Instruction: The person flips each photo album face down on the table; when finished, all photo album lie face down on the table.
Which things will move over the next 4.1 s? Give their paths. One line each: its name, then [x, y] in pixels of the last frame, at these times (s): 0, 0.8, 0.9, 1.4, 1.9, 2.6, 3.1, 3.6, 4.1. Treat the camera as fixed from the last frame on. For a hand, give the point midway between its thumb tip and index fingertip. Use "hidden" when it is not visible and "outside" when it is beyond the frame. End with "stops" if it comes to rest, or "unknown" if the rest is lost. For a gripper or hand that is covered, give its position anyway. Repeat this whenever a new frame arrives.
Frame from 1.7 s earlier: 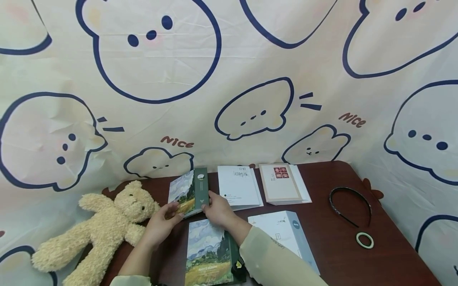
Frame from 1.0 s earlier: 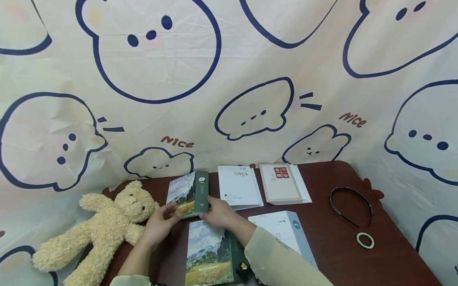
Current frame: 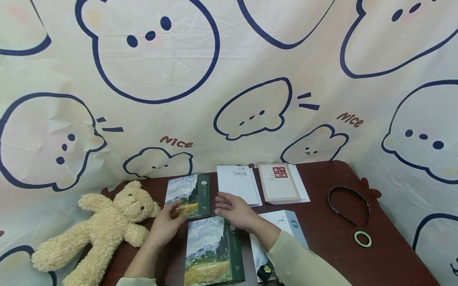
white photo album with small text: [238, 187] [238, 187] [238, 187] [238, 187] [238, 187] [236, 187] [233, 187] [228, 185] [223, 184]
left hand: [180, 206] [200, 198] [203, 198] [213, 199] [217, 198] [217, 197] [212, 197] [207, 194] [204, 193]
right hand: [212, 202] [229, 196] [231, 196] [238, 193] [242, 192] [239, 194] [236, 194] [232, 193] [228, 191]

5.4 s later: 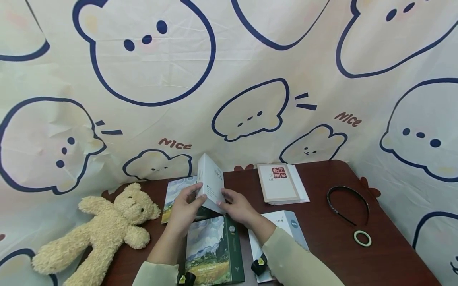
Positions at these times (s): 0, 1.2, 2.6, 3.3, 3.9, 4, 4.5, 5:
white photo album with small text: [212, 184] [211, 184] [227, 183] [233, 186] [235, 188] [235, 188] [232, 188] [230, 188]
left hand: [200, 189] [201, 188] [218, 199] [222, 207] [220, 207] [220, 208] [218, 207] [215, 206]
right hand: [215, 195] [212, 189] [228, 183] [240, 186] [245, 189] [246, 190] [244, 192] [242, 194]

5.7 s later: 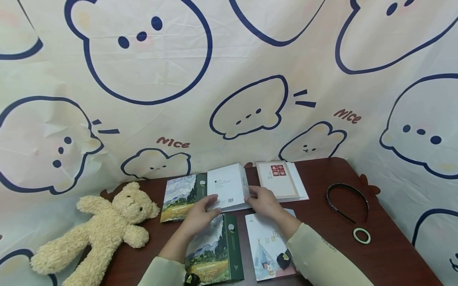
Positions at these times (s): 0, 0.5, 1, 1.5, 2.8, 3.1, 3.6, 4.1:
beige photo album with red characters: [281, 181] [281, 181] [281, 181] [279, 181] [277, 182] [274, 182] [270, 182] [269, 182]
right hand: [242, 192] [250, 190] [263, 187] [273, 184] [284, 188] [282, 188] [279, 188] [277, 188]

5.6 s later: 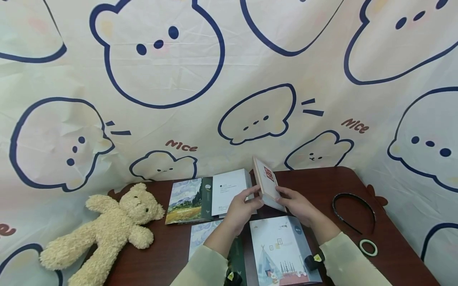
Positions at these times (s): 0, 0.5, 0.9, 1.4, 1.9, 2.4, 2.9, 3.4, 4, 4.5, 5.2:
beige photo album with red characters: [268, 184] [264, 183] [261, 183] [262, 183] [267, 181] [274, 180] [278, 180] [281, 182] [283, 183] [282, 184] [279, 187]
left hand: [257, 193] [257, 191] [258, 190] [261, 190] [265, 190] [270, 193] [275, 202] [277, 207] [278, 209] [276, 208] [273, 208]
right hand: [271, 193] [267, 193] [264, 194] [264, 189] [268, 184] [276, 181] [283, 181] [288, 183] [294, 184] [298, 187] [297, 193]

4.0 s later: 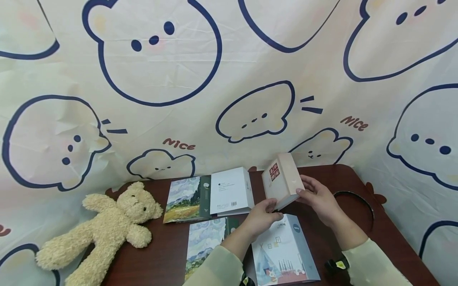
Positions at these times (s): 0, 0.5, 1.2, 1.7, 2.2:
right hand: [293, 182] [297, 185] [296, 191] [297, 196] [296, 196]

